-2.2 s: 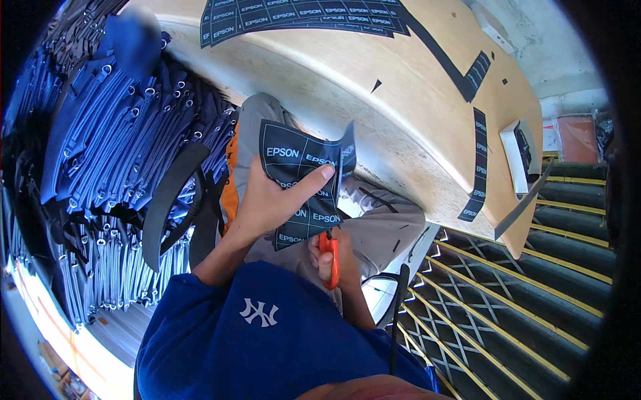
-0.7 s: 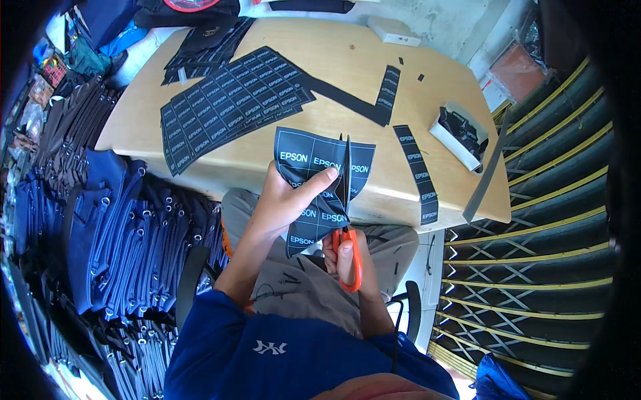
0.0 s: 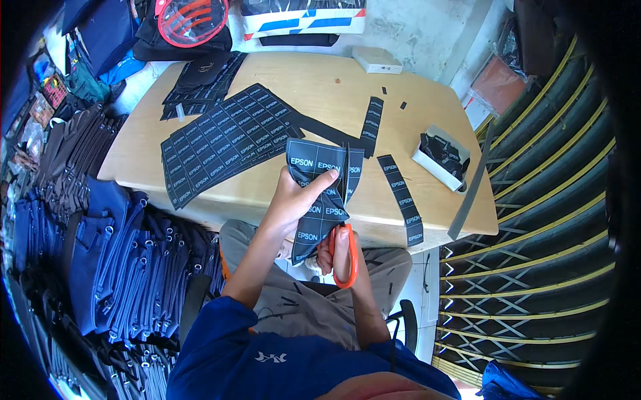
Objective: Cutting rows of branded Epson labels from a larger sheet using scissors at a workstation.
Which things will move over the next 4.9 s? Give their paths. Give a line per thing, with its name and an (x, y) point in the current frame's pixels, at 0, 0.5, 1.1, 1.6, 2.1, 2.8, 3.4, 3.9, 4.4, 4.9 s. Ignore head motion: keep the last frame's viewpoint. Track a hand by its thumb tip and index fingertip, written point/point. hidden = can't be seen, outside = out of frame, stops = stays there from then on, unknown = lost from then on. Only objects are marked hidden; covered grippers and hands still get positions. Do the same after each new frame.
orange-handled scissors: (344, 220) (352, 178) (373, 158) (333, 184) (360, 157) (367, 209) (351, 286) (345, 295) (337, 287) (335, 285)
black Epson label sheet piece: (319, 195) (322, 159) (309, 148) (295, 179) (315, 175) (312, 194) (301, 185) (305, 189) (307, 192) (300, 194)
black Epson label strip: hidden (358, 155) (346, 171) stops
left hand: (336, 171)/(330, 164) (341, 131)/(339, 126) (318, 123)/(317, 122) (308, 163)/(308, 154) (310, 219)/(311, 198) (292, 232)/(294, 231) (303, 228)/(304, 224) (311, 235)/(311, 229) (313, 241)/(312, 231) (311, 242)/(311, 234)
right hand: (346, 226)/(327, 250) (350, 177)/(339, 215) (382, 150)/(349, 173) (309, 202)/(315, 198) (332, 162)/(336, 176) (351, 216)/(347, 227) (342, 301)/(341, 297) (340, 312)/(338, 308) (332, 299)/(327, 302) (330, 289)/(325, 306)

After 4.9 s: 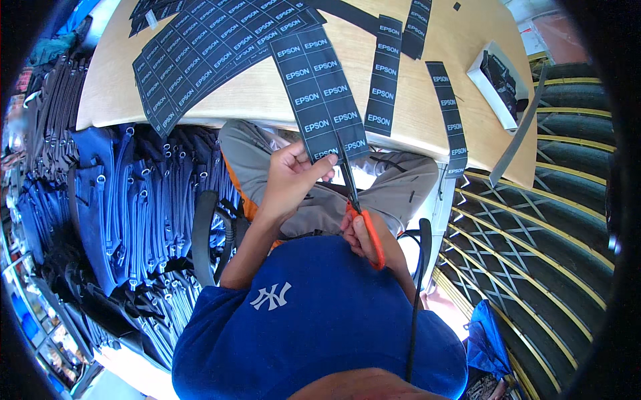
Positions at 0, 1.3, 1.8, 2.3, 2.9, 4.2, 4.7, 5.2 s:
black Epson label sheet piece: (319, 97) (334, 104) (333, 105) (335, 108) (337, 120) (339, 122) (345, 128) (347, 131)
left hand: (333, 161)/(333, 149) (334, 149)/(339, 141) (335, 151)/(340, 142) (334, 145)/(338, 138) (338, 138)/(346, 144) (339, 141)/(343, 160) (338, 137)/(342, 155) (342, 144)/(344, 161)

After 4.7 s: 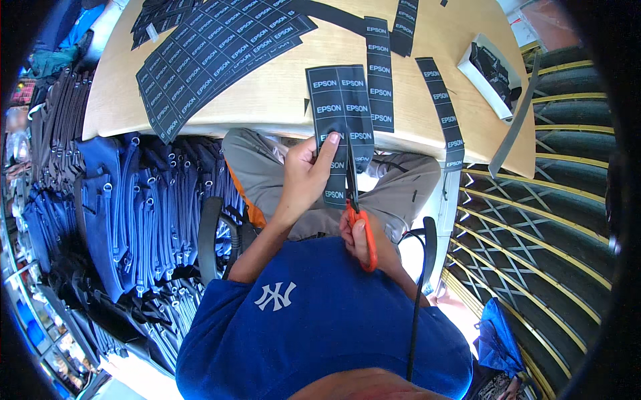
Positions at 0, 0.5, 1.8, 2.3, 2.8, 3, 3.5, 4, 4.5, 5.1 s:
black Epson label sheet piece: (342, 128) (343, 131) (336, 133) (347, 145) (348, 143) (348, 142) (344, 148) (348, 157) stops
left hand: (334, 137)/(340, 154) (339, 144)/(342, 160) (334, 134)/(341, 145) (345, 146)/(349, 155) (348, 147)/(349, 157) (347, 146)/(348, 157) (340, 135)/(345, 149) (348, 148)/(351, 157) (347, 148)/(351, 158) (343, 138)/(349, 142)
right hand: (356, 222)/(345, 230) (352, 213)/(343, 231) (347, 218)/(343, 230) (357, 210)/(339, 221) (353, 205)/(344, 226) (354, 203)/(347, 226) (352, 213)/(348, 224) (357, 213)/(350, 227) (358, 202)/(350, 233) (359, 204)/(357, 230)

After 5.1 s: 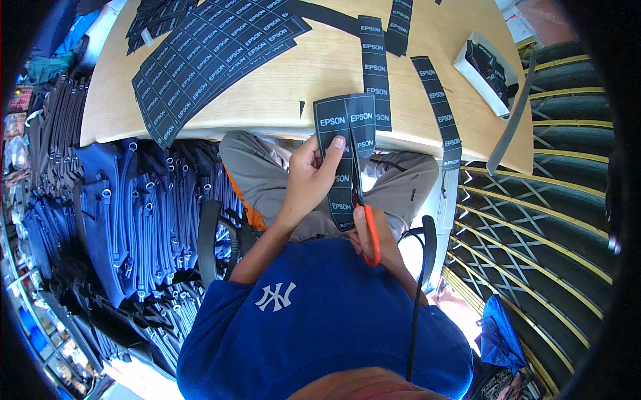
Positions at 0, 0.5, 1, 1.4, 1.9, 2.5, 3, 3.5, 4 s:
orange-handled scissors: (362, 204) (365, 205) (365, 202) (364, 201) (361, 205) (360, 203) (356, 171) (348, 78) (373, 45)
black Epson label sheet piece: (343, 158) (347, 166) (347, 170) (346, 169) (339, 174) (343, 182) (338, 149) (317, 81) (288, 56)
black Epson label strip: hidden hidden hidden hidden hidden (373, 143) (368, 109) (354, 35) (354, 35)
left hand: (341, 139)/(347, 143) (348, 146)/(354, 142) (349, 149)/(353, 148) (347, 149)/(352, 149) (337, 131)/(346, 132) (343, 145)/(351, 145) (337, 110)/(340, 113) (321, 17)/(326, 30) (259, 7)/(277, 11)
right hand: (358, 205)/(357, 231) (358, 216)/(346, 217) (358, 208)/(346, 222) (361, 201)/(349, 229) (356, 206)/(353, 232) (355, 217)/(342, 208) (351, 173)/(340, 189) (348, 73)/(345, 123) (357, 52)/(339, 68)

